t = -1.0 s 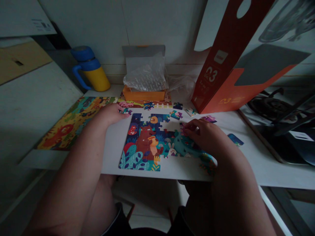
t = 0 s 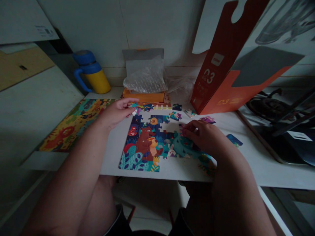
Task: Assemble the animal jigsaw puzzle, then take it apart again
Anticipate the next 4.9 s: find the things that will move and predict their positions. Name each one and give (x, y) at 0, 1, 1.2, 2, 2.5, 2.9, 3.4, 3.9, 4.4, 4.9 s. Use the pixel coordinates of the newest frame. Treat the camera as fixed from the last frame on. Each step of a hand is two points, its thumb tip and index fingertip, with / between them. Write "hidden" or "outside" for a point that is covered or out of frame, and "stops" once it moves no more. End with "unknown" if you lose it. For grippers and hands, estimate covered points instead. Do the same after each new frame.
rabbit head puzzle piece: (135, 109) (155, 120) (160, 126) (169, 136) (192, 163) (196, 164) (195, 165) (195, 164) (196, 163) (183, 162)
left hand: (138, 110)/(138, 103) (154, 124)/(153, 113) (160, 129)/(156, 121) (165, 139)/(162, 135) (158, 129)/(154, 127) (157, 129)/(153, 128) (157, 130)/(153, 129) stops
right hand: (185, 131)/(186, 133) (184, 129)/(182, 130) (178, 131)/(177, 130) (173, 140)/(174, 145) (193, 160)/(203, 170) (195, 162)/(208, 170) (194, 159)/(206, 166) (200, 171)/(198, 154) (200, 172)/(196, 158) (186, 168)/(186, 158)

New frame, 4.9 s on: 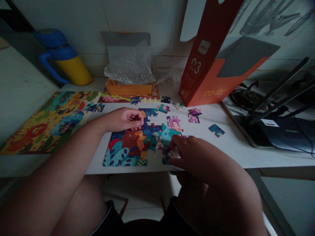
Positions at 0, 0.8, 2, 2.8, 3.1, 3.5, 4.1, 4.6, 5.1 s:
rabbit body puzzle piece: (178, 105) (178, 105) (178, 105) (177, 107) (177, 108) (178, 108) (178, 128) (177, 154) (176, 156)
left hand: (143, 126)/(141, 124) (143, 126)/(142, 125) (141, 117)/(137, 117) (137, 111)/(135, 112) (138, 113)/(136, 114) stops
right hand: (174, 159)/(173, 150) (172, 159)/(171, 148) (166, 151)/(167, 151) (178, 110)/(183, 111) (176, 111)/(182, 108) (176, 113)/(181, 110) unknown

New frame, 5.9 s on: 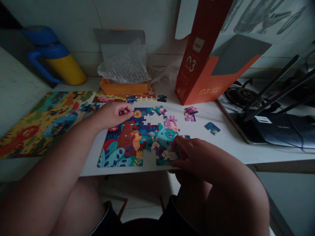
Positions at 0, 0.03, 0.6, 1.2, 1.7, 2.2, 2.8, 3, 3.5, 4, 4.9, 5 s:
pink and purple puzzle pieces: (190, 113) (190, 113) (190, 113) (189, 112) (191, 117) (190, 117) (178, 127) (178, 127) (185, 124) (186, 122) (181, 116) (180, 116)
right hand: (177, 162)/(174, 150) (177, 161)/(174, 150) (177, 158)/(172, 148) (185, 119)/(185, 112) (191, 121)/(192, 114) (190, 122)/(195, 113) (176, 134)/(172, 124) (177, 133)/(173, 123) (185, 129)/(187, 121) (188, 124)/(187, 118) (180, 114)/(179, 114) (179, 114)/(180, 114)

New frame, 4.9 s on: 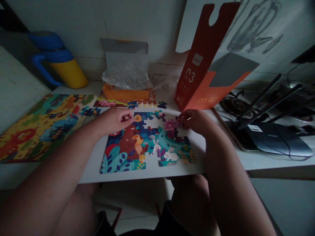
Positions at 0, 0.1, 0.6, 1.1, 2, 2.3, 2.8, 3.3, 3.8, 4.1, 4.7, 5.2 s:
right hand: (179, 121)/(179, 121) (179, 121)/(179, 120) (171, 129)/(176, 125) (172, 141)/(171, 131) (178, 119)/(173, 117) (180, 114)/(173, 111) (179, 114)/(174, 111) (180, 120)/(178, 120) (183, 129)/(183, 128) (180, 131)/(182, 129) (177, 130)/(183, 130) (165, 118)/(166, 118)

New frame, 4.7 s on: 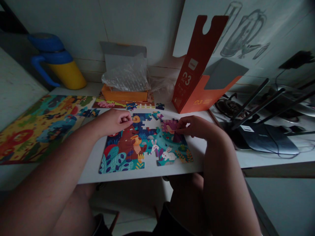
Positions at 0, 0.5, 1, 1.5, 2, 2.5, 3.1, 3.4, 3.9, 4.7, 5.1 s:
pink and purple puzzle pieces: (175, 127) hidden hidden hidden (168, 126) stops
teal and purple leaf puzzle piece: (157, 116) (157, 116) (157, 116) (159, 112) (154, 152) (152, 159) (152, 160) (152, 161) (151, 159) stops
right hand: (175, 131)/(180, 131) (163, 119)/(164, 119) (155, 120)/(162, 117) (158, 113)/(164, 114) (159, 153)/(158, 148) (156, 160)/(154, 154) (154, 158)/(152, 151) (154, 161)/(154, 152) (150, 174)/(142, 159) (152, 171)/(144, 157) (151, 168)/(143, 160)

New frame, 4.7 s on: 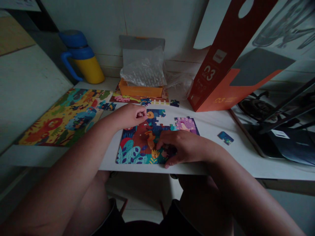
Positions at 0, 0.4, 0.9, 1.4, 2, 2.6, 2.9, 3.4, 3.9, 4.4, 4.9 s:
dark blue puzzle piece: (146, 102) (146, 102) (146, 102) (146, 102) (147, 103) (145, 104) (163, 119) (180, 111) (179, 113) stops
left hand: (146, 118)/(143, 119) (146, 118)/(143, 119) (144, 113)/(143, 114) (144, 109)/(148, 106) (143, 107)/(146, 106) (145, 107)/(144, 101) (159, 120)/(156, 116) (153, 115)/(152, 116) (149, 117)/(149, 119) (149, 118)/(149, 119) unknown
right hand: (166, 167)/(157, 152) (165, 164)/(157, 155) (166, 159)/(171, 156) (190, 110)/(196, 120) (186, 112)/(193, 122) (182, 115)/(188, 124) (170, 123)/(172, 118) (184, 112)/(184, 107) (183, 112)/(182, 108) (180, 115)/(181, 113) (184, 111)/(185, 113)

